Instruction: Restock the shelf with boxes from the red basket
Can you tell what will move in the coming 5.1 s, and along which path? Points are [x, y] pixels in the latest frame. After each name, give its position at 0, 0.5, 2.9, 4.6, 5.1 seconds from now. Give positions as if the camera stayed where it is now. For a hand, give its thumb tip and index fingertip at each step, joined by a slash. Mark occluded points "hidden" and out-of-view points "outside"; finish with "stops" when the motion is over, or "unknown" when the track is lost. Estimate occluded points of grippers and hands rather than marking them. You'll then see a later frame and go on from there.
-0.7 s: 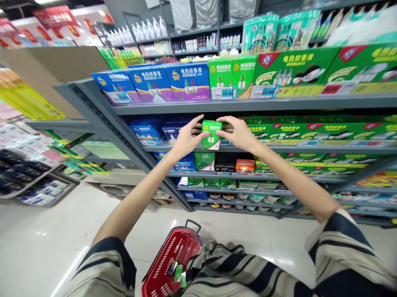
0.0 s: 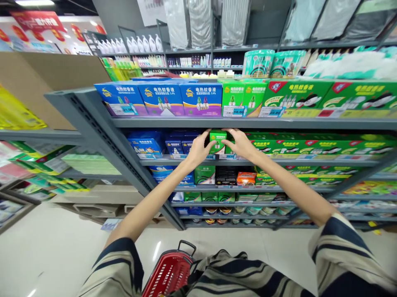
left hand: [215, 141]/[213, 129] [215, 147]/[214, 135] [226, 151]/[224, 134] outside outside

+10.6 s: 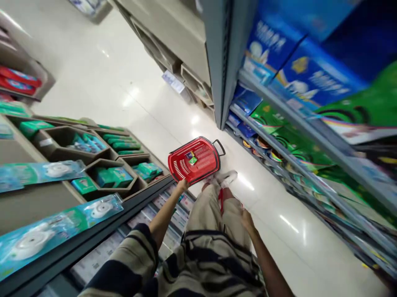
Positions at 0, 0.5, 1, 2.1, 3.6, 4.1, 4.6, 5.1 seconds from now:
green mosquito repellent box: [193, 160] [195, 159] [203, 164] hidden hidden hidden hidden hidden
left hand: [192, 184]/[191, 185] [195, 163]/[191, 161] [204, 168]/[200, 165] unknown

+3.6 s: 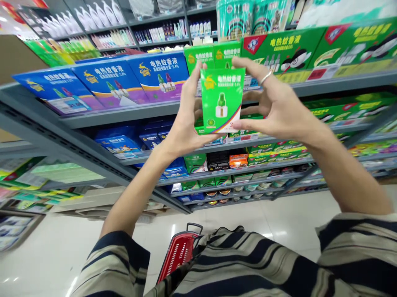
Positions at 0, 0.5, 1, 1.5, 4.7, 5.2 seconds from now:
green mosquito repellent box: [221, 101] [217, 125] [217, 125] [213, 120] hidden hidden
right hand: [234, 132]/[229, 61] [226, 136]/[221, 118] [228, 129]/[221, 128] [219, 131]/[220, 120] [232, 251]/[236, 245] [216, 260]/[219, 261]

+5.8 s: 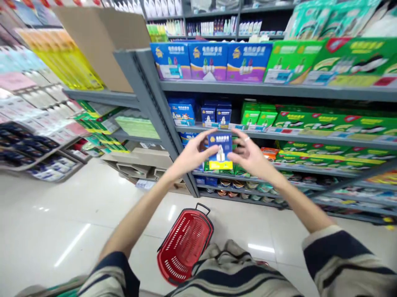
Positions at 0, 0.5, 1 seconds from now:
dark blue mosquito repellent box: [220, 152] [226, 114] [224, 115]
left hand: [220, 150]/[219, 132] [225, 116]/[226, 99] [221, 116]/[223, 100]
right hand: [228, 157]/[230, 133] [231, 119]/[234, 103] [230, 118]/[231, 104]

